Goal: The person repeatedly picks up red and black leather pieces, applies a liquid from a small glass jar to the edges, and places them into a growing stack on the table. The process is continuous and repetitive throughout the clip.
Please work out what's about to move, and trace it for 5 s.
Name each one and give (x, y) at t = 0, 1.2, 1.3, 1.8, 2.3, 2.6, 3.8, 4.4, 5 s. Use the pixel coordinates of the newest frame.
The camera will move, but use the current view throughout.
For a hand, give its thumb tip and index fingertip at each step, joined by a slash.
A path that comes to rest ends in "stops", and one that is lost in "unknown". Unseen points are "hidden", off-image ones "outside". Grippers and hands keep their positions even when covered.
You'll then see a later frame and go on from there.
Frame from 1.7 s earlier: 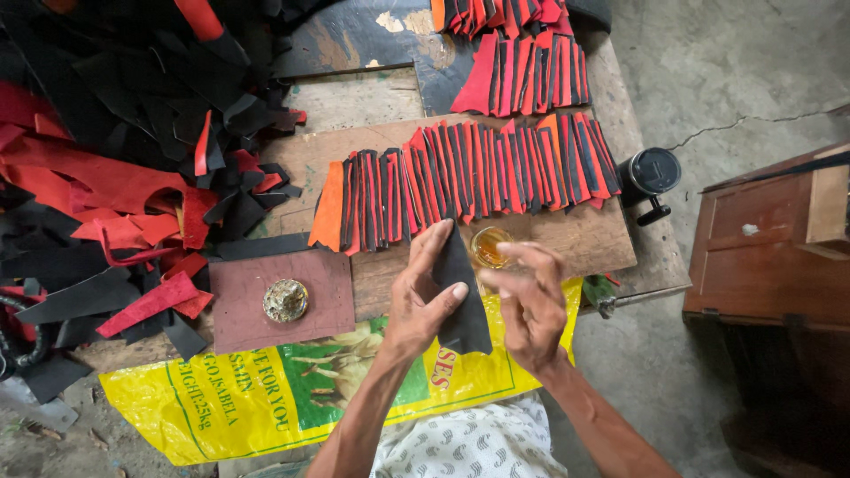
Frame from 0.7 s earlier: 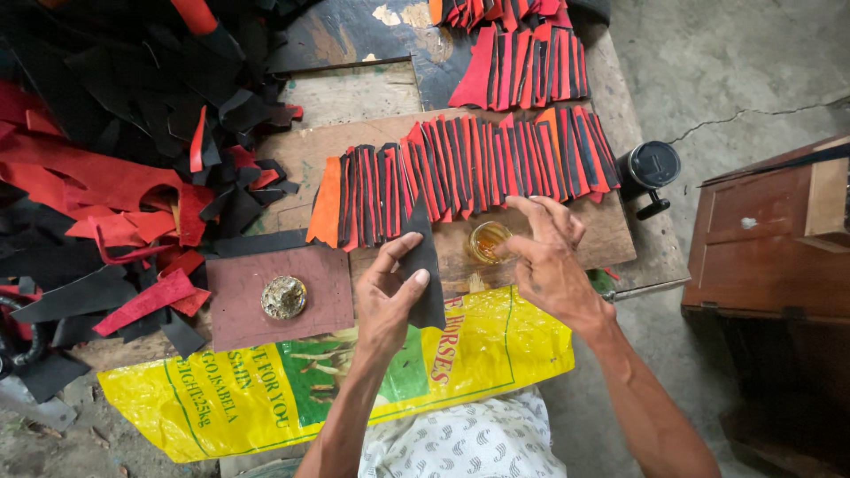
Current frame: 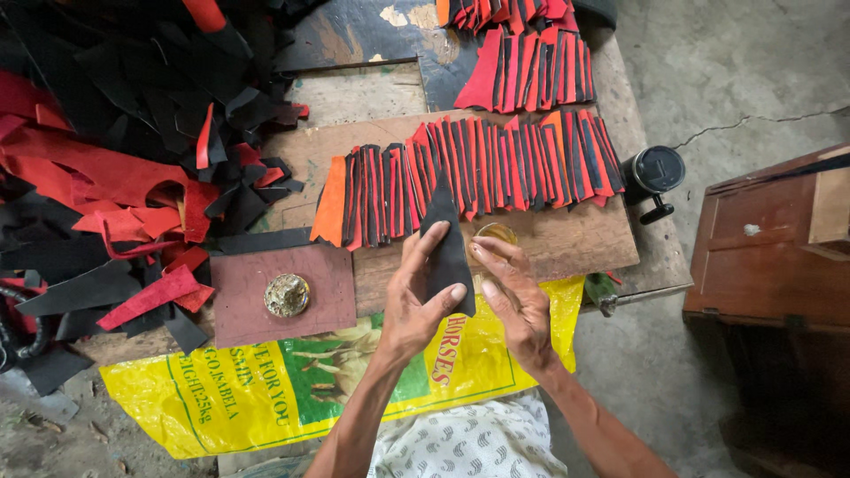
black leather piece: (448, 255) (438, 245) (437, 246) (435, 246) (446, 261) (464, 280) (501, 79) (491, 74) (491, 74)
orange leather strip: (442, 12) (442, 12) (442, 12) (442, 12) (442, 12) (442, 12) (442, 12) (462, 6) outside
left hand: (467, 289)/(444, 225) (465, 284)/(431, 213) (466, 285)/(430, 213) (462, 281)/(427, 213) (448, 285)/(440, 222) (445, 316)/(464, 255) (495, 95)/(497, 66) (470, 11)/(464, 18) outside/(442, 4)
right hand: (489, 285)/(476, 249) (488, 302)/(470, 276) (488, 300)/(469, 275) (508, 303)/(480, 289) (515, 305)/(494, 288) (531, 246)/(511, 209) (564, 182)/(565, 150) (555, 166)/(560, 135) (554, 177)/(556, 149)

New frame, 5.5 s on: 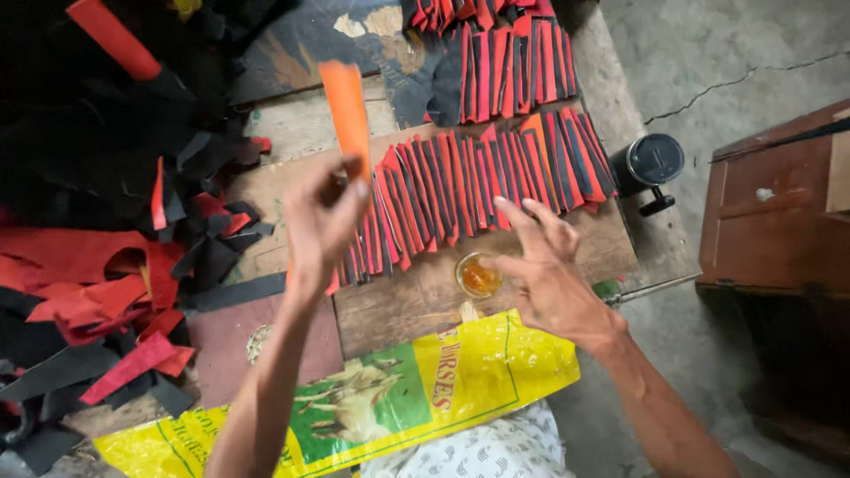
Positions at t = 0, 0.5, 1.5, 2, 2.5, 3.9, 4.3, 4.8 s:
orange leather strip: (348, 117) (370, 244) (423, 224) (473, 263) (496, 110) (460, 303) (457, 328) (457, 330)
left hand: (360, 189)/(355, 164) (378, 317)/(370, 286) (415, 292)/(407, 258) (446, 268)/(439, 248) (410, 275)/(403, 248) (455, 347)/(451, 272) (444, 383)/(451, 287) (446, 383)/(453, 288)
right hand: (523, 290)/(485, 264) (509, 307)/(481, 295) (525, 289)/(503, 282) (489, 276)/(503, 205) (503, 106)/(528, 61) (485, 278)/(497, 237) (474, 304)/(471, 267) (478, 307)/(471, 269)

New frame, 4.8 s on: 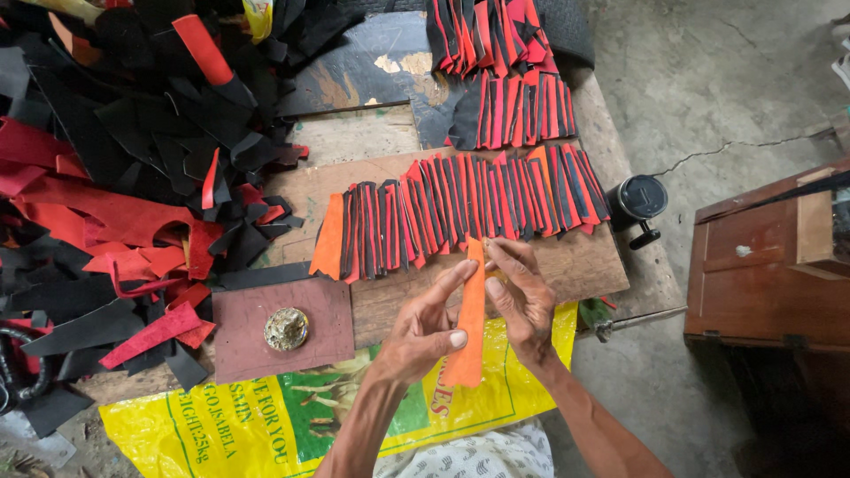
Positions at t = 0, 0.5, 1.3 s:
orange leather strip: (469, 316) (467, 312) (434, 287)
left hand: (464, 340)/(471, 266) (461, 336)/(470, 260) (433, 309)/(421, 261)
right hand: (493, 283)/(489, 248) (500, 291)/(490, 260) (520, 283)/(511, 266)

